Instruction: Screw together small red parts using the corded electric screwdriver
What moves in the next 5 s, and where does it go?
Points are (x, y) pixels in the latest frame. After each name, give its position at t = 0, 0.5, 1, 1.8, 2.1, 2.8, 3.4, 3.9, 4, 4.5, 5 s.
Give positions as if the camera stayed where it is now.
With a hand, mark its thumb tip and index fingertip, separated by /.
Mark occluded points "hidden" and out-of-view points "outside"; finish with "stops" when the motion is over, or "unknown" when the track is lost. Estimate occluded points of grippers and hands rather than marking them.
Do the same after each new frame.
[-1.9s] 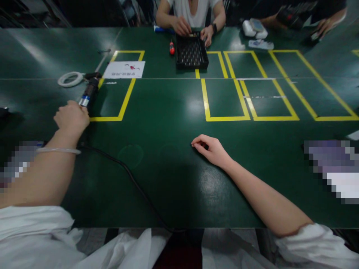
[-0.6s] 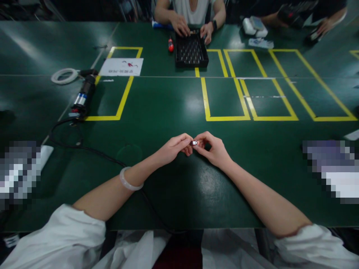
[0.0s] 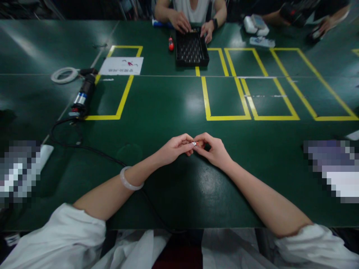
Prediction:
left hand: (196, 146)/(194, 147) (192, 140)/(193, 145) (194, 145)/(192, 141) (193, 145)/(190, 141) (194, 146)/(192, 141) (190, 138)/(189, 145) (189, 138)/(186, 147) (166, 128)/(166, 128) (149, 122)/(151, 120) (123, 130)/(119, 122) (129, 132)/(121, 123)

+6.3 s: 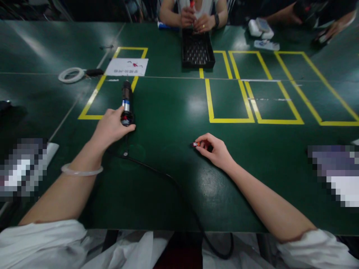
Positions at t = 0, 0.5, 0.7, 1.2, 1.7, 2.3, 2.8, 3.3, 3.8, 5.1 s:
black corded electric screwdriver: (127, 102) (195, 118) (195, 119) (200, 123) (209, 127) (179, 121) (110, 96) (96, 91) (94, 96) (94, 96)
left hand: (135, 125)/(125, 110) (192, 150)/(190, 128) (192, 151)/(191, 128) (192, 153)/(191, 130) (191, 145)/(187, 125) (166, 137)/(158, 119) (117, 112)/(101, 105) (106, 106)/(90, 103) (135, 102)/(133, 100) (197, 149)/(197, 142)

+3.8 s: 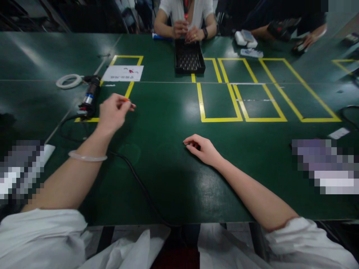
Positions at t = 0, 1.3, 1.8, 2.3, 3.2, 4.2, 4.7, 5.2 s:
left hand: (131, 104)/(129, 103) (189, 145)/(189, 140) (189, 146)/(188, 140) (190, 141)/(188, 139) (189, 142)/(189, 139) (189, 144)/(189, 140) (189, 145)/(190, 137) (116, 107)/(102, 94)
right hand: (188, 147)/(184, 145) (189, 145)/(192, 141) stops

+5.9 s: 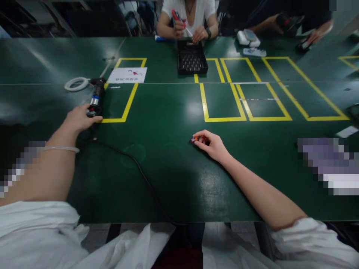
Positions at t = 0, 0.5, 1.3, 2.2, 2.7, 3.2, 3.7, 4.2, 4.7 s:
black corded electric screwdriver: (96, 98) (121, 102) (191, 123) (195, 122) (200, 120) (193, 121) (144, 112) (93, 106) (90, 104)
left hand: (102, 119)/(92, 107) (131, 123)/(119, 112) (197, 151)/(190, 136) (198, 146)/(190, 129) (195, 140)/(192, 124) (190, 141)/(189, 124) (150, 127)/(145, 114) (103, 119)/(91, 110) (93, 116)/(88, 118)
right hand: (195, 144)/(193, 138) (196, 139)/(196, 138) (199, 137)/(202, 139) (198, 137)/(192, 130) (193, 134)/(189, 130) (198, 134)/(193, 132) (199, 135)/(193, 135) (200, 135)/(193, 136) (199, 135)/(193, 138)

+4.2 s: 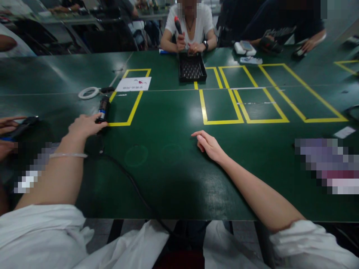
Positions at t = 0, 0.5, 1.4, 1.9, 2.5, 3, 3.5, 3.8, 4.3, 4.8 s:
black corded electric screwdriver: (103, 111) (101, 109) (104, 109) (104, 109) (104, 109) (104, 109) (104, 109) (104, 109) (102, 111) (147, 113)
left hand: (110, 123)/(100, 115) (102, 120)/(97, 122) (190, 134)/(194, 138) (194, 143)/(192, 141) (193, 143)/(191, 140) (193, 144)/(190, 140) (192, 142)/(190, 139) (145, 114)/(140, 107) (112, 125)/(98, 125) (152, 131)/(144, 122)
right hand: (198, 135)/(192, 137) (197, 136)/(192, 139) (192, 144)/(194, 141) (195, 140)/(195, 139) (193, 144)/(195, 139) stops

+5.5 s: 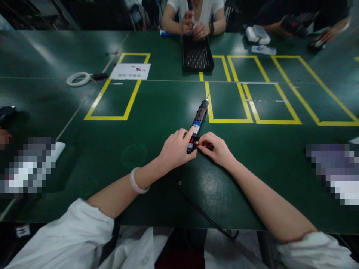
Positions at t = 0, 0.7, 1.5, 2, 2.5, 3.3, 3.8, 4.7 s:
black corded electric screwdriver: (198, 124) (199, 122) (134, 103) (106, 99) stops
left hand: (195, 149)/(194, 128) (197, 145)/(194, 125) (137, 119)/(128, 107) (113, 115)/(100, 107) (106, 113)/(100, 111) (197, 147)/(200, 135) (197, 147)/(196, 148) (197, 150)/(193, 146)
right hand: (200, 147)/(200, 147) (200, 145)/(198, 144) (199, 146)/(196, 145) (199, 146)/(196, 145) (199, 146)/(196, 146) (195, 153)/(195, 150) (196, 151)/(196, 147) (197, 149)/(197, 145)

